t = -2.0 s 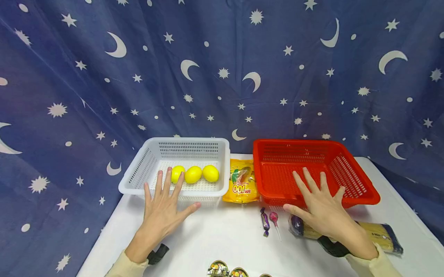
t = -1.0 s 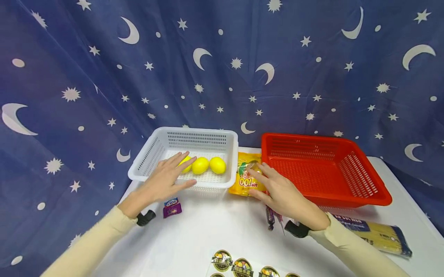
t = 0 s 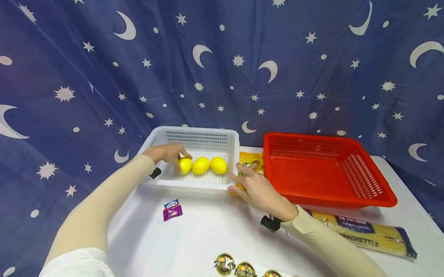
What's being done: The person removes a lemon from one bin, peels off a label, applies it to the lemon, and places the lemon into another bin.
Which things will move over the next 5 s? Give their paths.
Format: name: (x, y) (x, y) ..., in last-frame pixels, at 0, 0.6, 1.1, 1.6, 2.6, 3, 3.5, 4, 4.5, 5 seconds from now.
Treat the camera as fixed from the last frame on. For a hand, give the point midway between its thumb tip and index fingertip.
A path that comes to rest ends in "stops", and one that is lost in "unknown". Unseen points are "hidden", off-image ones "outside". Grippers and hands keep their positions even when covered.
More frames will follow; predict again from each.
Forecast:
yellow lemon: (185, 165) (210, 185) (241, 216) (241, 216) (246, 216) (246, 216) (246, 217) (246, 218) (247, 217) (288, 193)
round black and gold sticker: (224, 264) (224, 264) (224, 264) (224, 264) (225, 239) (245, 210) (248, 210) (247, 212) (249, 213) (290, 189)
left hand: (186, 164) (210, 185) (244, 216) (239, 215) (225, 238) (244, 205) (247, 205) (245, 209) (245, 210) (264, 199)
right hand: (228, 181) (249, 183) (248, 215) (249, 215) (257, 264) (253, 213) (248, 212) (248, 210) (243, 215) (281, 193)

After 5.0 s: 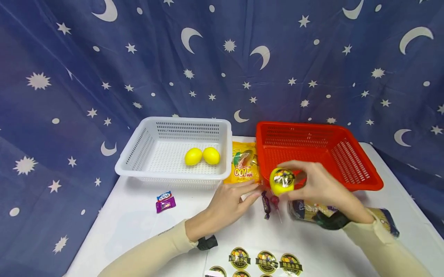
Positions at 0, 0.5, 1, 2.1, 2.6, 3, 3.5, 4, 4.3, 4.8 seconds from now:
yellow lemon: (282, 182) (274, 152) (272, 159) stops
yellow lemon: (194, 157) (194, 157) (194, 157) (194, 156) (194, 157) (194, 149) (236, 203) (238, 207) (243, 205) (243, 205)
round black and gold sticker: (284, 178) (273, 148) (272, 155) stops
left hand: (258, 188) (266, 177) (266, 176) (194, 156) (194, 156) (195, 152) (235, 201) (240, 207) (234, 206) (243, 257)
right hand: (274, 182) (271, 152) (269, 156) (219, 180) (220, 179) (233, 179) (248, 198) (242, 203) (251, 212) (268, 261)

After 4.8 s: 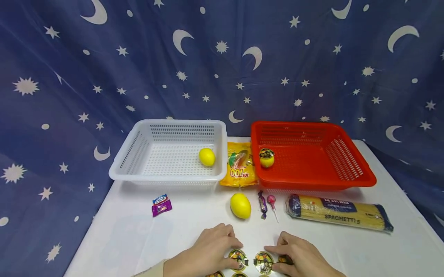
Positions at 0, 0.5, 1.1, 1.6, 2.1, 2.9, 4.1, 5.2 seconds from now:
yellow lemon: (241, 205) (241, 205) (238, 205) (238, 205) (238, 207) (242, 207) (285, 160) (286, 159)
round black and gold sticker: (238, 259) (239, 249) (239, 201) (239, 202) (238, 202) (243, 204) (284, 156) (286, 155)
left hand: (241, 258) (238, 246) (237, 197) (236, 198) (233, 200) (237, 200) (264, 175) (210, 157)
right hand: (266, 260) (262, 249) (238, 205) (239, 207) (239, 200) (239, 205) (282, 159) (221, 180)

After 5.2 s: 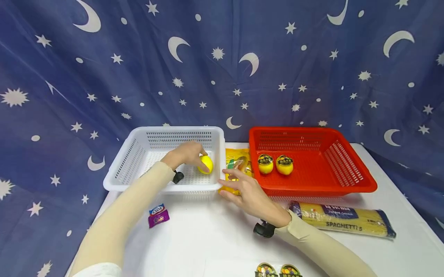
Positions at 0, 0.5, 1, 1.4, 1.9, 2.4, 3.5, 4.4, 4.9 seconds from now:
yellow lemon: (205, 165) (205, 160) (230, 225) (233, 221) (235, 219) (244, 218) (244, 218) (242, 220) (241, 220)
round black and gold sticker: (266, 272) (266, 272) (266, 272) (266, 272) (266, 272) (265, 273) (248, 231) (241, 214) (242, 213)
left hand: (207, 163) (208, 160) (230, 218) (235, 219) (235, 218) (262, 266) (250, 232) (240, 212) (236, 215)
right hand: (219, 188) (220, 186) (239, 213) (237, 217) (261, 238) (275, 272) (268, 246) (242, 212) (240, 214)

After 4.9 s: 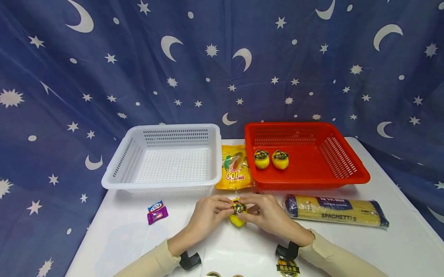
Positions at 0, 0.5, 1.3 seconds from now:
yellow lemon: (238, 214) (266, 197) (299, 158)
round black and gold sticker: (239, 208) (268, 194) (299, 155)
left hand: (233, 210) (247, 196) (259, 178)
right hand: (237, 209) (260, 197) (297, 159)

